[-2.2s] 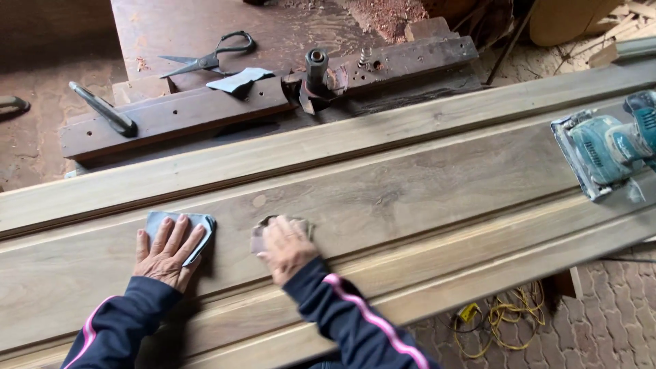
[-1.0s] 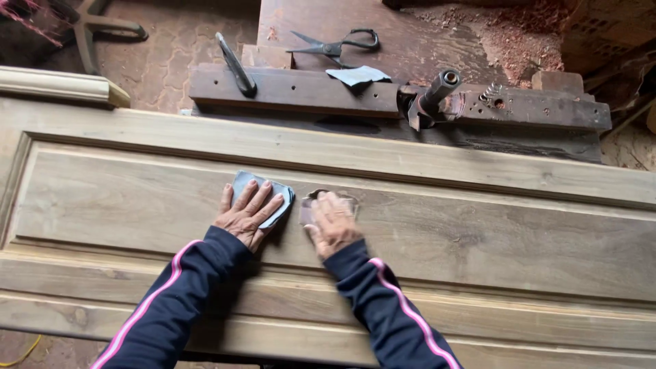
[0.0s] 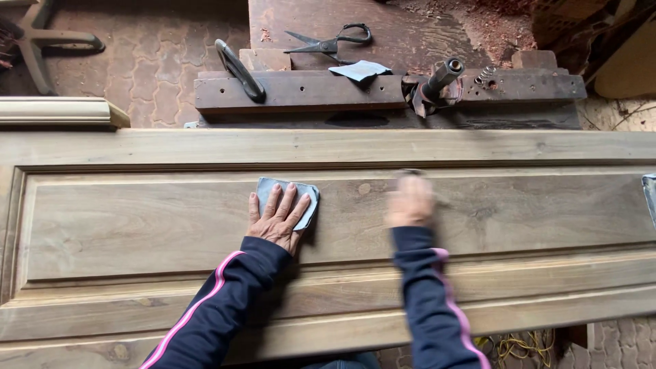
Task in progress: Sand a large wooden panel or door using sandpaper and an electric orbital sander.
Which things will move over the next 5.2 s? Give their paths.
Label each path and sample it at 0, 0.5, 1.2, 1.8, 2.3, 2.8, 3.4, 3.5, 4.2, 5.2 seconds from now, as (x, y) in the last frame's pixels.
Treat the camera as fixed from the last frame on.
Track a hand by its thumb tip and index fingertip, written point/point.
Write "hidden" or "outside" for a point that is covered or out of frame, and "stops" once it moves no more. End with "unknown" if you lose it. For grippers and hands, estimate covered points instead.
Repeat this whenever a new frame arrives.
light blue folded sandpaper: (287, 202) (286, 202) (290, 202) (418, 209) (364, 194) (254, 216) (259, 216) (262, 216) (269, 214) (257, 201)
reddish-brown folded sandpaper: (410, 187) (451, 195) (344, 217) (561, 227) (569, 218) (401, 228) (381, 225) (458, 221) (501, 228) (337, 199)
left hand: (301, 229)/(307, 196) (300, 230)/(307, 195) (301, 230)/(308, 197) (431, 233)/(440, 208) (370, 219)/(372, 191) (283, 221)/(269, 197) (290, 222)/(275, 197) (292, 221)/(276, 196) (295, 230)/(287, 199) (285, 222)/(278, 192)
right hand: (395, 194)/(404, 180) (427, 195)/(431, 193) (338, 227)/(345, 215) (550, 232)/(559, 225) (561, 229)/(567, 220) (406, 250)/(397, 227) (385, 245)/(378, 222) (462, 236)/(455, 216) (489, 243)/(490, 227) (327, 211)/(336, 200)

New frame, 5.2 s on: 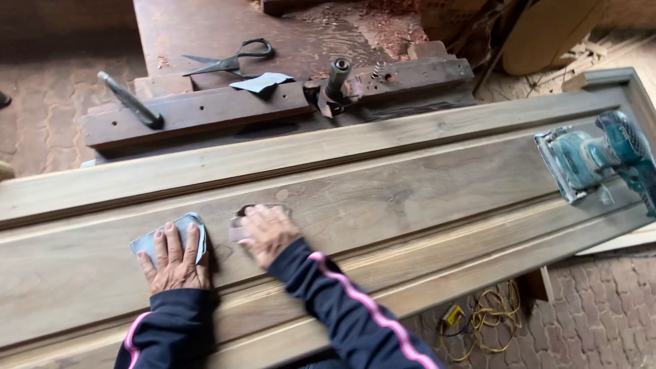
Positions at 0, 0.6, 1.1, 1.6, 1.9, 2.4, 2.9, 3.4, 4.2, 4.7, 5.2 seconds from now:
light blue folded sandpaper: (170, 241) (250, 222) (437, 181) (339, 194) (339, 195) (340, 195) (339, 195) (348, 195) (381, 179) (381, 181) (508, 180)
reddish-brown folded sandpaper: (256, 222) (433, 179) (523, 164) (500, 154) (418, 174) (466, 169) (499, 168) (525, 171) (472, 204) (490, 205) (552, 224)
left hand: (207, 256)/(194, 226) (278, 240)/(268, 209) (446, 202)/(453, 174) (362, 209)/(354, 183) (363, 209)/(355, 183) (363, 209)/(356, 183) (362, 209)/(355, 183) (373, 212)/(371, 183) (396, 199)/(397, 171) (395, 202)/(396, 174) (514, 207)/(525, 185)
right hand: (248, 236)/(256, 223) (426, 187)/(433, 172) (516, 172)/(521, 163) (485, 163)/(490, 157) (418, 182)/(420, 166) (460, 180)/(461, 182) (485, 176)/(486, 180) (519, 178)/(524, 169) (472, 212)/(475, 196) (485, 213)/(494, 197) (534, 232)/(544, 218)

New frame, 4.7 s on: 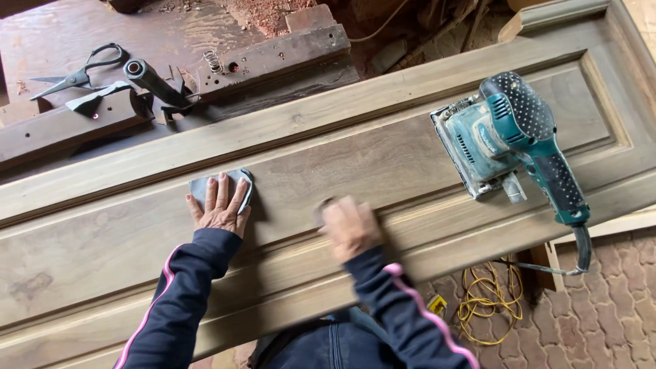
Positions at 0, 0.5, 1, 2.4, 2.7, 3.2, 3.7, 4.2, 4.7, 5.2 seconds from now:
light blue folded sandpaper: (221, 191) (380, 177) (215, 273) (190, 297) (134, 310) (19, 364) (19, 361) (59, 344) (337, 253) (359, 249)
reddish-brown folded sandpaper: (337, 213) (430, 231) (424, 229) (375, 240) (261, 282) (202, 316) (298, 273) (389, 226) (457, 228) (495, 233)
left hand: (248, 211)/(243, 182) (389, 210)/(400, 182) (237, 293)/(240, 262) (218, 319)/(211, 287) (161, 326)/(152, 299) (61, 361)/(33, 343) (64, 361)/(38, 340) (103, 354)/(78, 326) (359, 289)/(362, 251) (378, 287)/(390, 256)
right hand: (335, 222)/(339, 204) (407, 241)/(420, 223) (395, 240)/(403, 227) (362, 249)/(367, 248) (267, 296)/(263, 277) (199, 334)/(193, 317) (282, 292)/(284, 277) (378, 241)/(382, 226) (438, 240)/(446, 224) (482, 242)/(494, 231)

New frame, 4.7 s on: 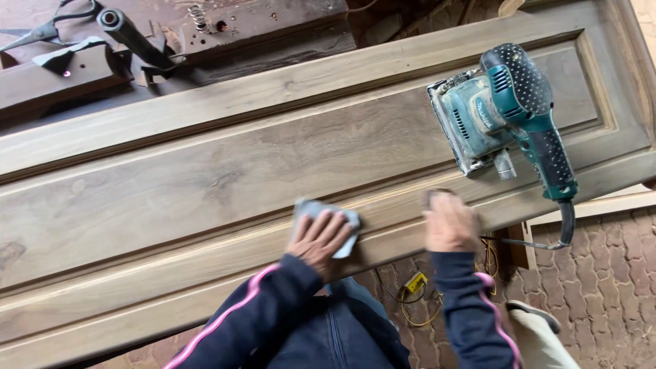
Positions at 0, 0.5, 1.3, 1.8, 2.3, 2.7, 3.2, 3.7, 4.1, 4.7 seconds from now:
light blue folded sandpaper: (326, 225) (349, 222) (350, 223) (351, 222) (351, 222) (349, 222) (422, 205) (412, 217) (280, 247) (281, 245)
reddish-brown folded sandpaper: (445, 204) (481, 211) (473, 206) (492, 202) (431, 215) (437, 214) (510, 204) (501, 204) (464, 200) (432, 207)
left hand: (346, 261)/(351, 224) (365, 259)/(378, 229) (351, 260)/(374, 231) (348, 257)/(372, 231) (350, 259)/(372, 229) (353, 259)/(374, 230) (426, 236)/(445, 215) (408, 262)/(432, 224) (285, 281)/(301, 247) (288, 282)/(303, 246)
right hand: (426, 216)/(434, 200) (467, 219)/(480, 209) (457, 216)/(464, 206) (470, 212)/(475, 207) (439, 213)/(443, 214) (441, 213)/(445, 211) (500, 212)/(505, 203) (485, 212)/(492, 203) (449, 213)/(458, 198) (403, 220)/(407, 207)

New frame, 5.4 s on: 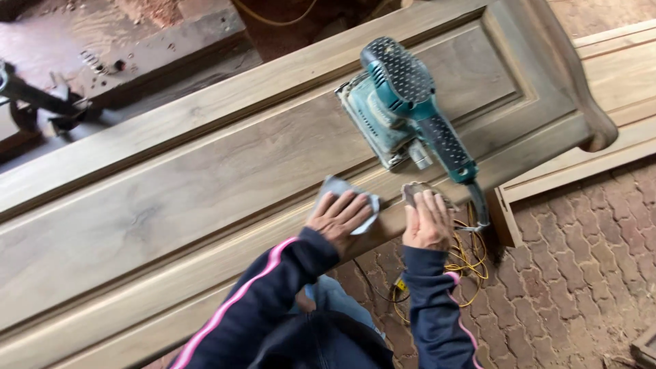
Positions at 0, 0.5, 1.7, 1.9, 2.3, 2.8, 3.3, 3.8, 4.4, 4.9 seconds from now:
light blue folded sandpaper: (346, 203) (168, 300) (395, 212) (448, 183) (378, 218) (360, 232) (361, 222) (427, 198) (341, 239) (237, 297)
reddish-brown folded sandpaper: (423, 197) (354, 222) (592, 236) (612, 185) (447, 186) (469, 171) (468, 188) (543, 142) (499, 183) (434, 231)
left hand: (361, 242)/(367, 210) (190, 320)/(188, 289) (405, 239)/(418, 207) (464, 209)/(475, 181) (391, 245)/(403, 207) (377, 261)/(380, 221) (382, 252)/(382, 212) (428, 216)/(456, 192) (353, 267)/(367, 231) (259, 304)/(251, 281)
right hand: (410, 209)/(419, 197) (346, 240)/(348, 222) (607, 233)/(590, 243) (617, 188)/(610, 189) (455, 195)/(453, 181) (474, 184)/(469, 164) (479, 190)/(479, 187) (537, 151)/(535, 139) (493, 189)/(493, 175) (458, 243)/(457, 224)

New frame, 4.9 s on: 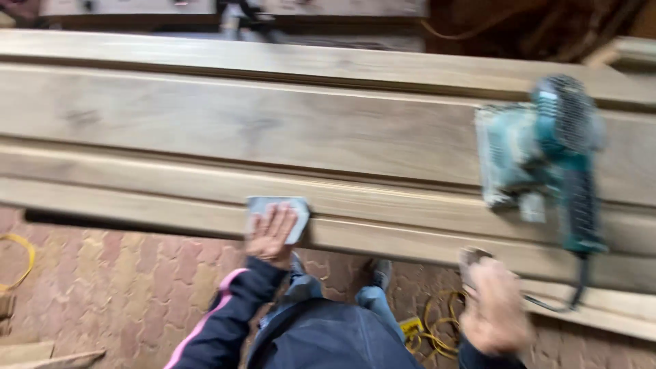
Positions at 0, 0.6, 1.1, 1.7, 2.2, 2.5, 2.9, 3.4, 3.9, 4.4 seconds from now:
light blue folded sandpaper: (278, 217) (169, 199) (180, 204) (0, 165) outside (3, 162) (40, 167) (45, 169) (56, 165) (69, 164)
reddish-brown folded sandpaper: (478, 265) (251, 217) (147, 180) (39, 141) (231, 167) (51, 142) (224, 164) (89, 161) (234, 181) (184, 158)
left hand: (290, 233)/(295, 211) (192, 217)/(181, 190) (198, 220)/(182, 191) (28, 159)/(9, 148) (19, 149)/outside (24, 153)/(7, 144) (71, 161)/(46, 149) (71, 163)/(56, 153) (85, 161)/(68, 150) (114, 162)/(96, 149)
right hand: (494, 288)/(504, 272) (258, 236)/(252, 216) unknown

